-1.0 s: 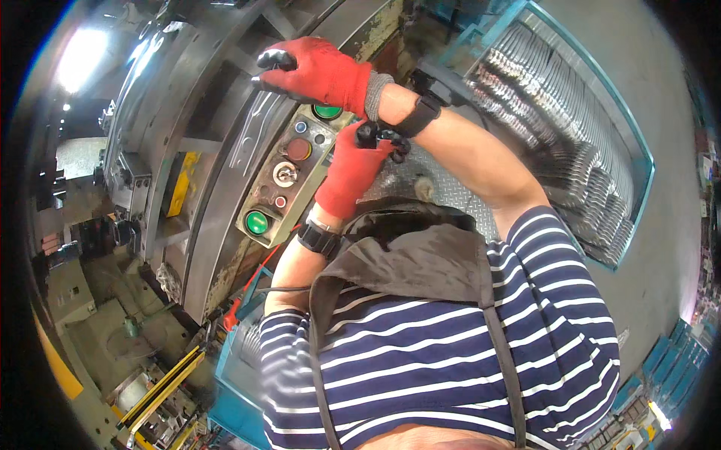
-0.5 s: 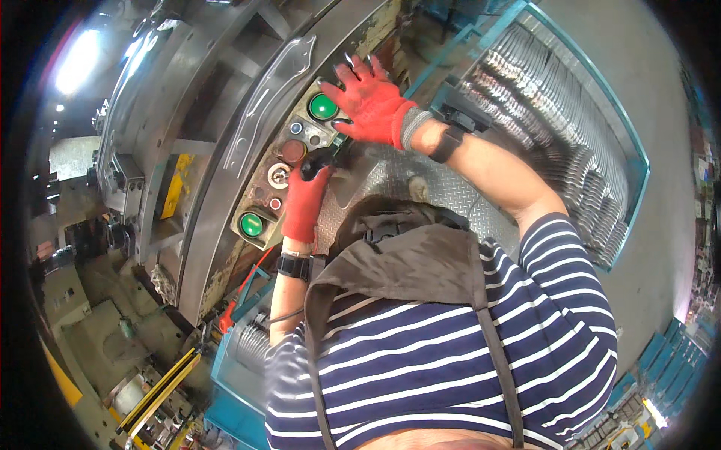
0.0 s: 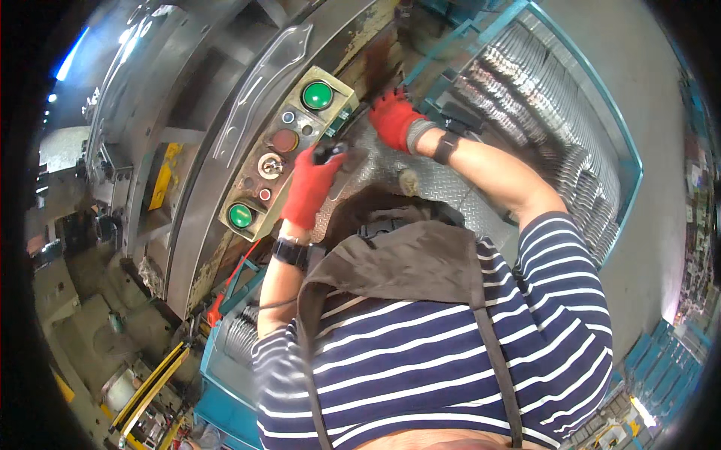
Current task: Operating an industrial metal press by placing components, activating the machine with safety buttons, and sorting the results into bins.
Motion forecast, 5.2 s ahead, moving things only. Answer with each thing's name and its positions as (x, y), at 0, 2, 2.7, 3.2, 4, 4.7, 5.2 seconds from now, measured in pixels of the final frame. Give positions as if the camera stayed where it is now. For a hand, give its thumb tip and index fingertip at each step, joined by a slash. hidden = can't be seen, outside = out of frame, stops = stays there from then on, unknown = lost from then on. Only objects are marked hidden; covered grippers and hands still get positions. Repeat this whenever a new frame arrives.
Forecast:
left hand: (344, 155)/(340, 149) (266, 190)/(278, 177) (265, 123)/(291, 106) (291, 113)/(314, 99) (353, 133)/(365, 117) (463, 186)/(479, 121) (393, 180)/(396, 147)
right hand: (382, 128)/(384, 117) (406, 122)/(401, 111) (393, 146)/(395, 127) (344, 205)/(314, 149) (376, 65)/(337, 26) unknown

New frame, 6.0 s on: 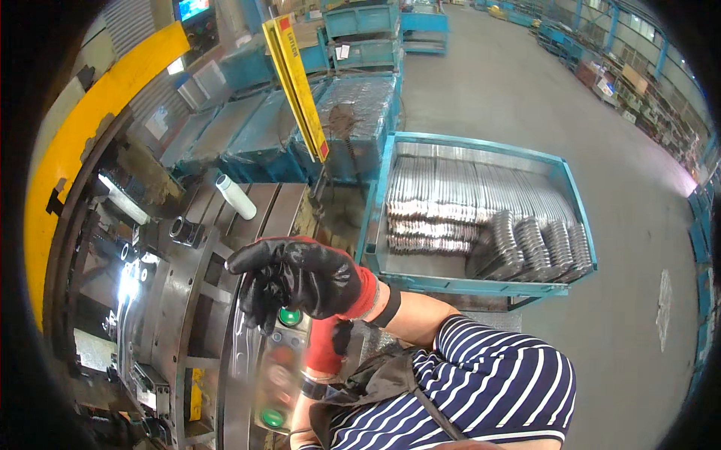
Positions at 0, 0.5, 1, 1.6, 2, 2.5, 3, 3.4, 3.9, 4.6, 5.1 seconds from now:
left hand: (340, 310)/(338, 295) (311, 328)/(314, 316) (305, 339)/(311, 328) (299, 335)/(309, 325) (277, 322)/(288, 310) (257, 305)/(267, 293) (290, 313)/(295, 302) (316, 307)/(316, 302) (321, 313)/(316, 310) (292, 345)/(259, 337) (302, 374)/(284, 375)
right hand: (295, 250)/(235, 264) (279, 356)/(246, 336) (288, 387)/(254, 369) (289, 385)/(255, 354) (317, 317)/(301, 289) (322, 366)/(290, 337) (317, 375)/(278, 347) (309, 377)/(276, 342) (323, 354)/(294, 320) (328, 286)/(320, 257) (371, 289)/(373, 276)

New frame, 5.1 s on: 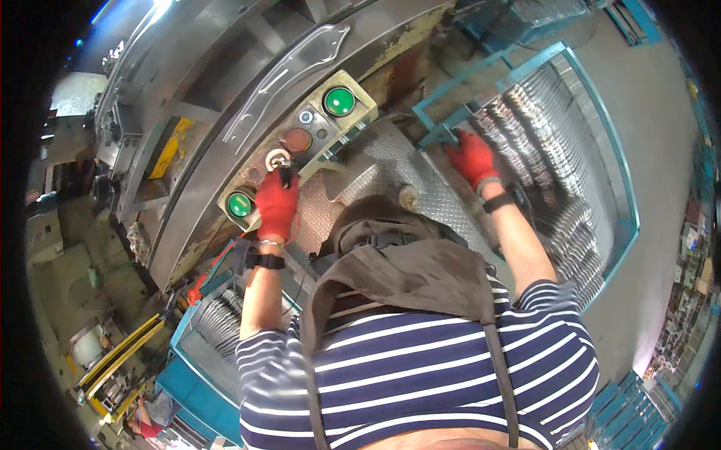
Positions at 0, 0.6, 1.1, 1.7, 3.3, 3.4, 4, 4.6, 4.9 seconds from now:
stack of stamped metal brackets: (560, 225) (560, 225) (560, 225) (560, 225) (557, 221) (558, 221) (552, 216) (537, 218) (543, 218)
left hand: (305, 175)/(284, 163) (325, 187)/(321, 187) (374, 165)/(375, 156) (519, 190)/(513, 192) (532, 206)/(530, 201) (533, 203)/(530, 201) (534, 185)/(533, 194) (509, 223)/(514, 205) (529, 200)/(529, 215)
right hand: (444, 141)/(455, 132) (436, 150)/(443, 140) (452, 189)/(468, 182) (552, 245)/(560, 252) (540, 237)/(555, 241) (540, 235)/(555, 240) (537, 245)/(541, 247) (532, 232)/(537, 226) (536, 235)/(535, 227)

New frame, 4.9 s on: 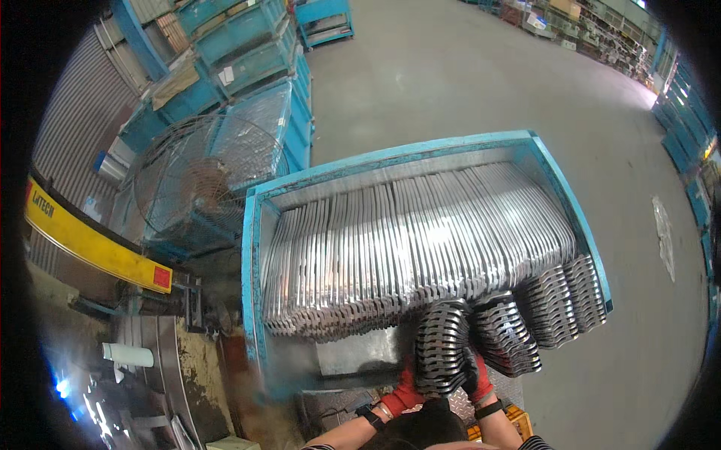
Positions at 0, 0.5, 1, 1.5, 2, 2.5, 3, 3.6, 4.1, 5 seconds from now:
stack of stamped metal brackets: (442, 348) (440, 351) (442, 352) (440, 351) (439, 350) (448, 347) (424, 362) (430, 356) (436, 361) (488, 407)
left hand: (412, 354)/(437, 351) (417, 364)/(436, 350) (414, 354)/(445, 353) (408, 349)/(444, 350) (427, 381)/(438, 359) (429, 367)/(441, 353) (414, 398)/(399, 356) (410, 388)/(401, 345) (410, 398)/(396, 340) outside
right hand: (463, 354)/(457, 345) (465, 355)/(459, 343) (473, 358)/(458, 351) (471, 360)/(457, 352) (441, 376)/(443, 353) (466, 359)/(451, 354) (431, 384)/(425, 376) (426, 381)/(432, 362) (424, 400)/(424, 380) (487, 413)/(492, 375)

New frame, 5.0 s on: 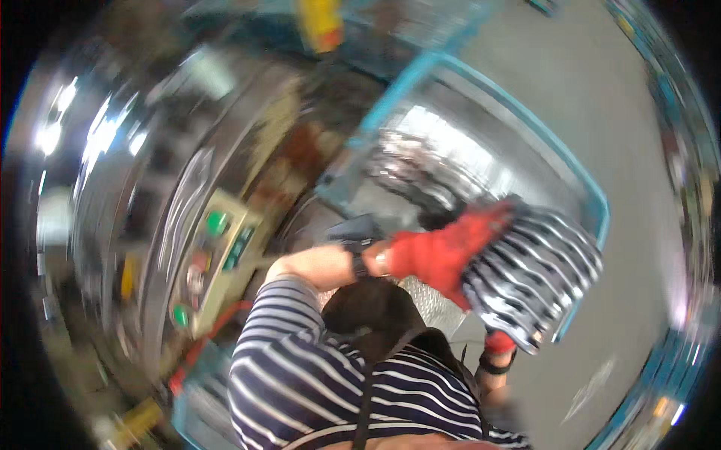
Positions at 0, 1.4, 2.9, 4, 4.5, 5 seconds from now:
stack of stamped metal brackets: (532, 276) (163, 233) (168, 224) stops
single stamped metal bracket: hidden (194, 229) (182, 213) (109, 164) (183, 207) (183, 212)
left hand: (470, 309)/(511, 220) (148, 221)/(157, 198) (203, 302)/(171, 292) (175, 320)/(173, 319) (162, 292)/(147, 291) (175, 327)/(172, 326)
right hand: (496, 300)/(512, 279) (176, 247)/(169, 243) (178, 218)/(157, 219) (108, 175)/(90, 171) (169, 218)/(149, 214) (165, 212)/(146, 192)

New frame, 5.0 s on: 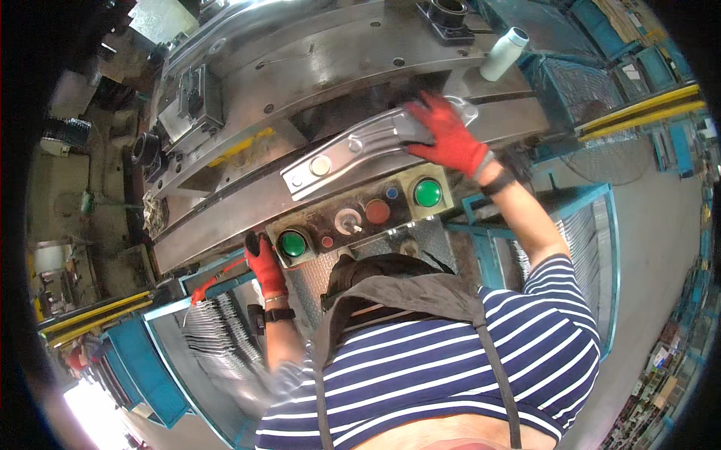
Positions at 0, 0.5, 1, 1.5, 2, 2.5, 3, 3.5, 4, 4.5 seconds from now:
left hand: (263, 238)/(254, 231) (280, 253)/(281, 246) (282, 258)/(280, 255) (291, 247)/(284, 240) (298, 245)/(286, 233) (297, 248)/(285, 237) stops
right hand: (411, 147)/(407, 104) (439, 198)/(440, 189) (428, 197)/(435, 187) (431, 195)/(438, 185) (433, 193)/(440, 184) (431, 194)/(437, 186) (429, 198)/(437, 185) (429, 198)/(440, 186) stops

